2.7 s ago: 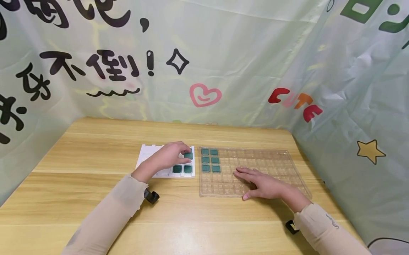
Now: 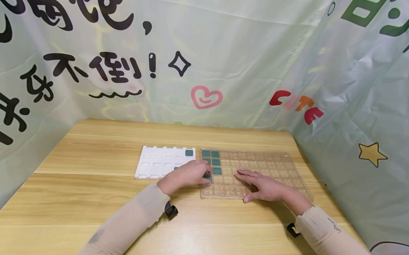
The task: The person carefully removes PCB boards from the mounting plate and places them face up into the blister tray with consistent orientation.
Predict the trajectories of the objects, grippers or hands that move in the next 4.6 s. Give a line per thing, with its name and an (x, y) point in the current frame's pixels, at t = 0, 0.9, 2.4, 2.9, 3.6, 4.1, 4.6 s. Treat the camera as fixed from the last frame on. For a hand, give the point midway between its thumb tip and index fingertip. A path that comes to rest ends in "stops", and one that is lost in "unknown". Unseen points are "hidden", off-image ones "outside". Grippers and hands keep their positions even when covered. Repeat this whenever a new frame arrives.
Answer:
left hand: (214, 181) (213, 178) (187, 171) stops

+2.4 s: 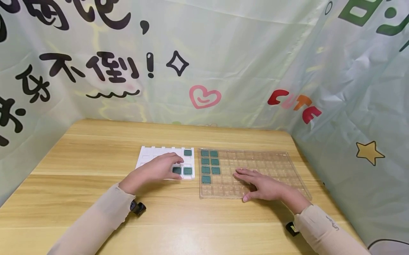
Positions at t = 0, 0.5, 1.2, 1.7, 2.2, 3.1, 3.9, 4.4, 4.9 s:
green square PCB board: (177, 171) (177, 171) (176, 171) (177, 170) (179, 170) (191, 168) (206, 170) (214, 172) (217, 176)
left hand: (185, 171) (182, 172) (181, 173) (182, 173) (184, 173) (198, 171) (213, 173) (221, 175) (223, 180)

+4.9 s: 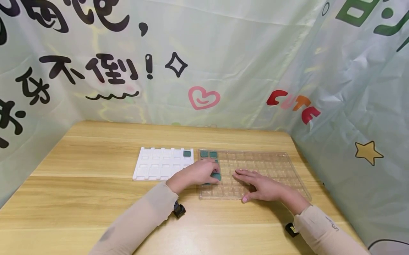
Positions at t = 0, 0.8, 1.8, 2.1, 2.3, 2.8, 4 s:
left hand: (223, 180) (223, 183) (219, 184) (212, 179) (208, 173) (200, 161) (193, 155)

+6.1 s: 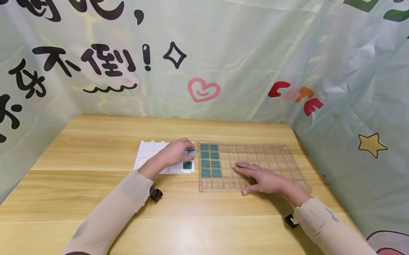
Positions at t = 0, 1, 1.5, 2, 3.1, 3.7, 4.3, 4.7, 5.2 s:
green square PCB board: (192, 153) (202, 170) (205, 177) (207, 182) stops
left hand: (198, 155) (208, 172) (212, 181) (213, 185) (212, 182) (206, 174) (196, 168) (193, 167) (192, 168)

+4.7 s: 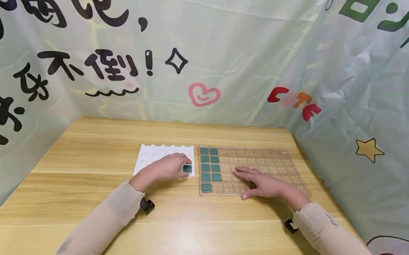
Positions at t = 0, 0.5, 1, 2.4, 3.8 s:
green square PCB board: (187, 169) (187, 168) (187, 169) (206, 175) (218, 186)
left hand: (193, 170) (192, 171) (192, 171) (212, 177) (224, 189)

